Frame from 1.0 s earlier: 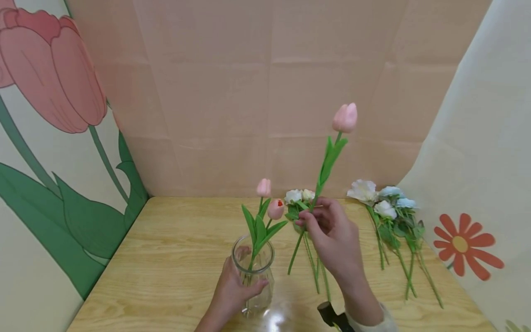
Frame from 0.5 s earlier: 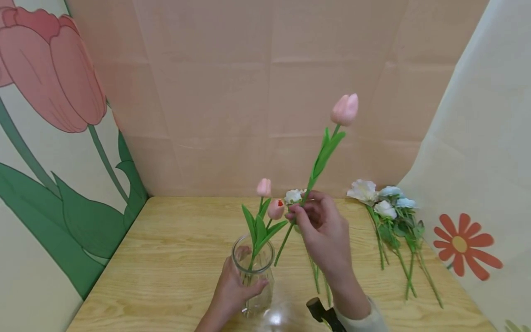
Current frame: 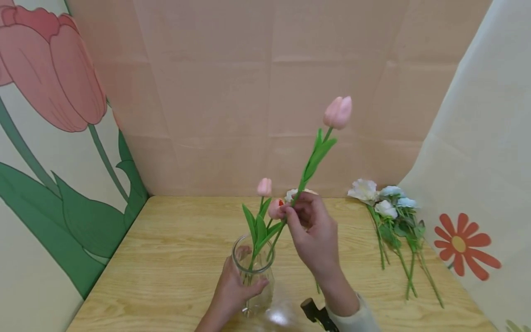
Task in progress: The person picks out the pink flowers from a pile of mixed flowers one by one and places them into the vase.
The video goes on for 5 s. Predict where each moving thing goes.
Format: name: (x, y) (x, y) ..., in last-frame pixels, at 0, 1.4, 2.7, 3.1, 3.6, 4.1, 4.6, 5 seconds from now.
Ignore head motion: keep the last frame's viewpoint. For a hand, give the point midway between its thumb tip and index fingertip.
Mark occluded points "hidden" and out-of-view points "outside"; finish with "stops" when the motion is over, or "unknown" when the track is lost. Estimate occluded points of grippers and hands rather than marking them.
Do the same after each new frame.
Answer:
pink tulip: (306, 175) (282, 192) (276, 200) (273, 207) (261, 233) (241, 234) stops
right hand: (302, 206) (285, 221) (280, 229) (281, 232) (285, 233) (287, 234) (290, 234) (299, 233)

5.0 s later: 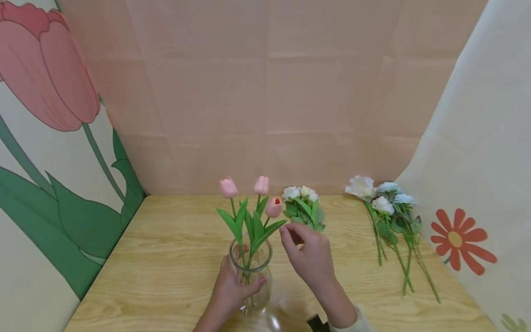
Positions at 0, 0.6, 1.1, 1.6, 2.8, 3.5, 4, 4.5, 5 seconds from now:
right hand: (295, 231) (309, 228) (323, 228) (338, 229) (362, 231) (378, 231) (386, 236) (390, 238) (396, 246)

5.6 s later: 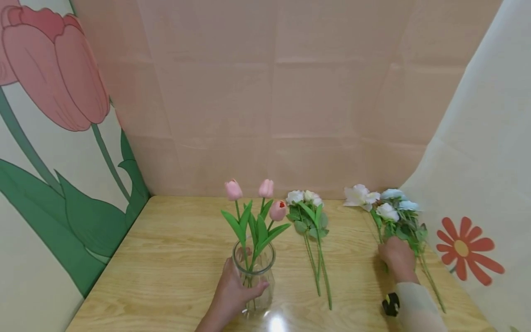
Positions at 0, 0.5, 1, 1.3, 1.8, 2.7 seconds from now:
pale white flower with thin leafless stem: (370, 217) (361, 219) (348, 223) (343, 226) (342, 232) (344, 236)
right hand: (400, 251) (392, 249) (383, 254) (374, 258) (369, 258) (386, 256)

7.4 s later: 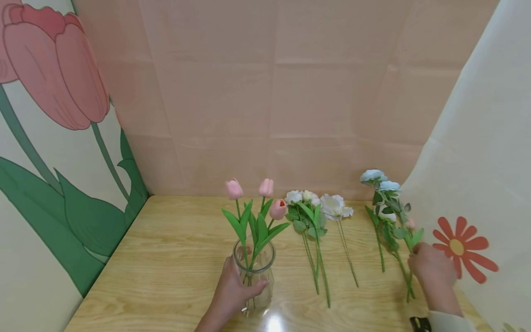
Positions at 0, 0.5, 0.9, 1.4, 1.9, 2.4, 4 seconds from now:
blue flower sprig: (397, 213) (379, 212) (357, 212) (338, 220) (335, 226) (337, 233) (337, 233)
right hand: (427, 257) (408, 250) (387, 250) (369, 255) (360, 263) (361, 259) unknown

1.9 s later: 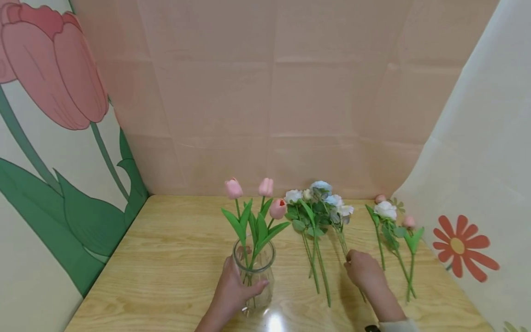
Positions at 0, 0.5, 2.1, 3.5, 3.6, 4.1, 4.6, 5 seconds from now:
white rose with leafy stem: (394, 243) (394, 243) (394, 243) (395, 242) (395, 242) (395, 240) (397, 233) (395, 228)

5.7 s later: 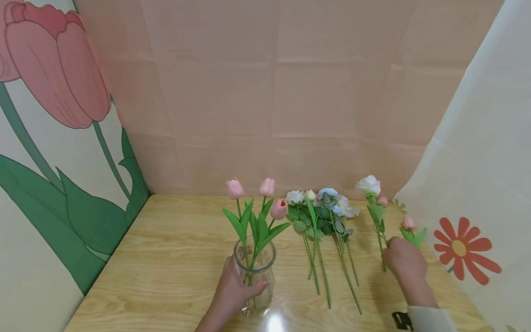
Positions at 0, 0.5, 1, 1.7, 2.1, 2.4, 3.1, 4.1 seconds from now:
white rose with leafy stem: (379, 224) (364, 222) (348, 224) (333, 224) (328, 227) (320, 235) stops
right hand: (402, 252) (389, 250) (375, 251) (359, 251) (353, 251) (350, 247) (352, 249) (378, 250)

